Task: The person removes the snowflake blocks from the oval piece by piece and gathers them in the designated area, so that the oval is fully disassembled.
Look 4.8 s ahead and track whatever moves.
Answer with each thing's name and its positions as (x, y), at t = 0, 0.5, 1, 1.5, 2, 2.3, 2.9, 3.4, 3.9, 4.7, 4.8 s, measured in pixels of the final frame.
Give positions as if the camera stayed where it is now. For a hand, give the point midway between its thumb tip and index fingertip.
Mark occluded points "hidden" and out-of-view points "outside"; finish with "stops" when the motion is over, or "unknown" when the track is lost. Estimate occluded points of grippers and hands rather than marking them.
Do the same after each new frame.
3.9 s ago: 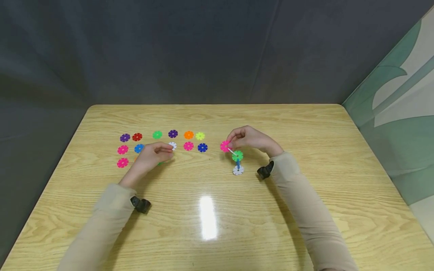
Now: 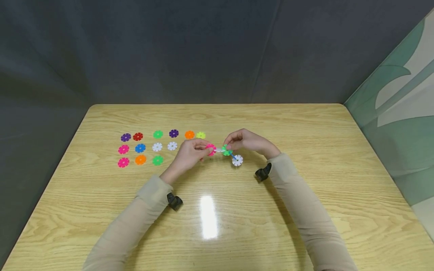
pink snowflake block: (211, 150) (212, 150) (210, 152) (201, 148) (183, 150) (177, 153) (176, 158) stops
left hand: (218, 148) (218, 148) (217, 150) (208, 147) (188, 148) (182, 151) (179, 156) (178, 155) (185, 149) (219, 152) (221, 152)

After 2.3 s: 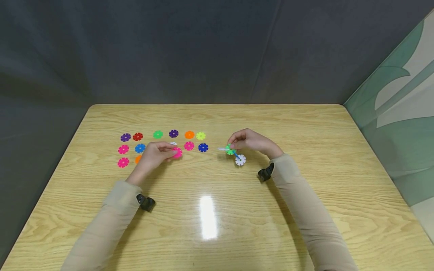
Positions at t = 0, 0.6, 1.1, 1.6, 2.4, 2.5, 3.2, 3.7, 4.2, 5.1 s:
white snowflake block: (223, 149) (223, 149) (223, 149) (221, 148) (216, 151) (216, 152) (217, 153) (217, 155) (217, 159) (197, 153)
green snowflake block: (230, 150) (230, 150) (230, 149) (228, 149) (223, 152) (223, 152) (224, 153) (224, 155) (225, 158) (233, 147)
blue snowflake block: (236, 155) (236, 155) (236, 155) (233, 154) (229, 157) (229, 157) (230, 159) (232, 159) (232, 164) (237, 151)
left hand: (182, 151) (179, 156) (177, 155) (184, 149) (218, 152) (220, 153) (226, 154) (227, 156) (227, 161) (207, 154)
right hand: (235, 147) (235, 146) (234, 146) (233, 146) (228, 150) (227, 150) (227, 154) (226, 155) (227, 160) (237, 147)

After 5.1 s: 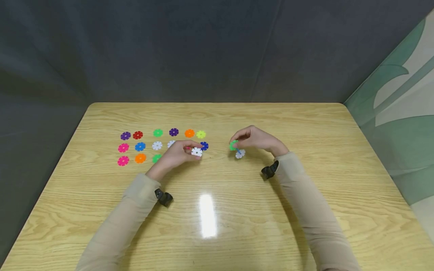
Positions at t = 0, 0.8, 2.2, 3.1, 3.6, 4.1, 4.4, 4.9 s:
green snowflake block: (233, 145) (230, 142) (225, 144) (218, 148) (211, 146) stops
blue snowflake block: (237, 150) (233, 148) (231, 149) (225, 152) (219, 149) (218, 148) stops
white snowflake block: (240, 154) (236, 154) (236, 153) (230, 155) (226, 151) (226, 147) (225, 143) (224, 143)
left hand: (207, 153) (195, 154) (202, 148) (221, 146) (216, 143) stops
right hand: (237, 146) (236, 142) (233, 142) (226, 146) (229, 149) (228, 145) stops

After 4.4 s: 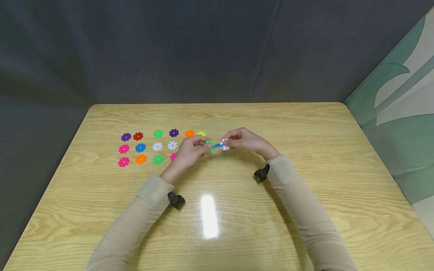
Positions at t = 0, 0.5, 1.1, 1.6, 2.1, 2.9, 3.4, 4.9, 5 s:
green snowflake block: (210, 146) (209, 146) (209, 145) (210, 146) (210, 147) (210, 147) (210, 149) (204, 155) (204, 155)
blue snowflake block: (218, 146) (217, 146) (216, 144) (217, 145) (217, 146) (219, 146) (219, 147) (223, 139) (223, 139)
left hand: (217, 144) (216, 143) (215, 143) (215, 143) (216, 145) (217, 146) (217, 147) (208, 154) (208, 154)
right hand: (227, 144) (227, 143) (226, 142) (227, 142) (227, 143) (228, 143) (228, 144) (234, 136) (234, 136)

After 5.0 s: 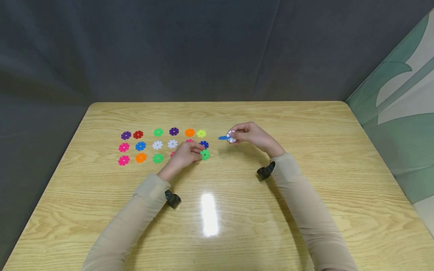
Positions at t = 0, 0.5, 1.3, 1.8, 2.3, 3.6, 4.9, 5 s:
blue snowflake block: (224, 138) (222, 138) (219, 139) (216, 144) (217, 148) (206, 148) (219, 153) (220, 154)
white snowflake block: (231, 136) (230, 136) (227, 137) (223, 142) (224, 145) (232, 135) (237, 133) (237, 133)
left hand: (209, 153) (209, 154) (217, 142) (225, 144) (226, 149) (216, 147) (224, 152) (224, 152)
right hand: (234, 135) (232, 135) (229, 137) (227, 142) (227, 146) (236, 135) (245, 131) (245, 132)

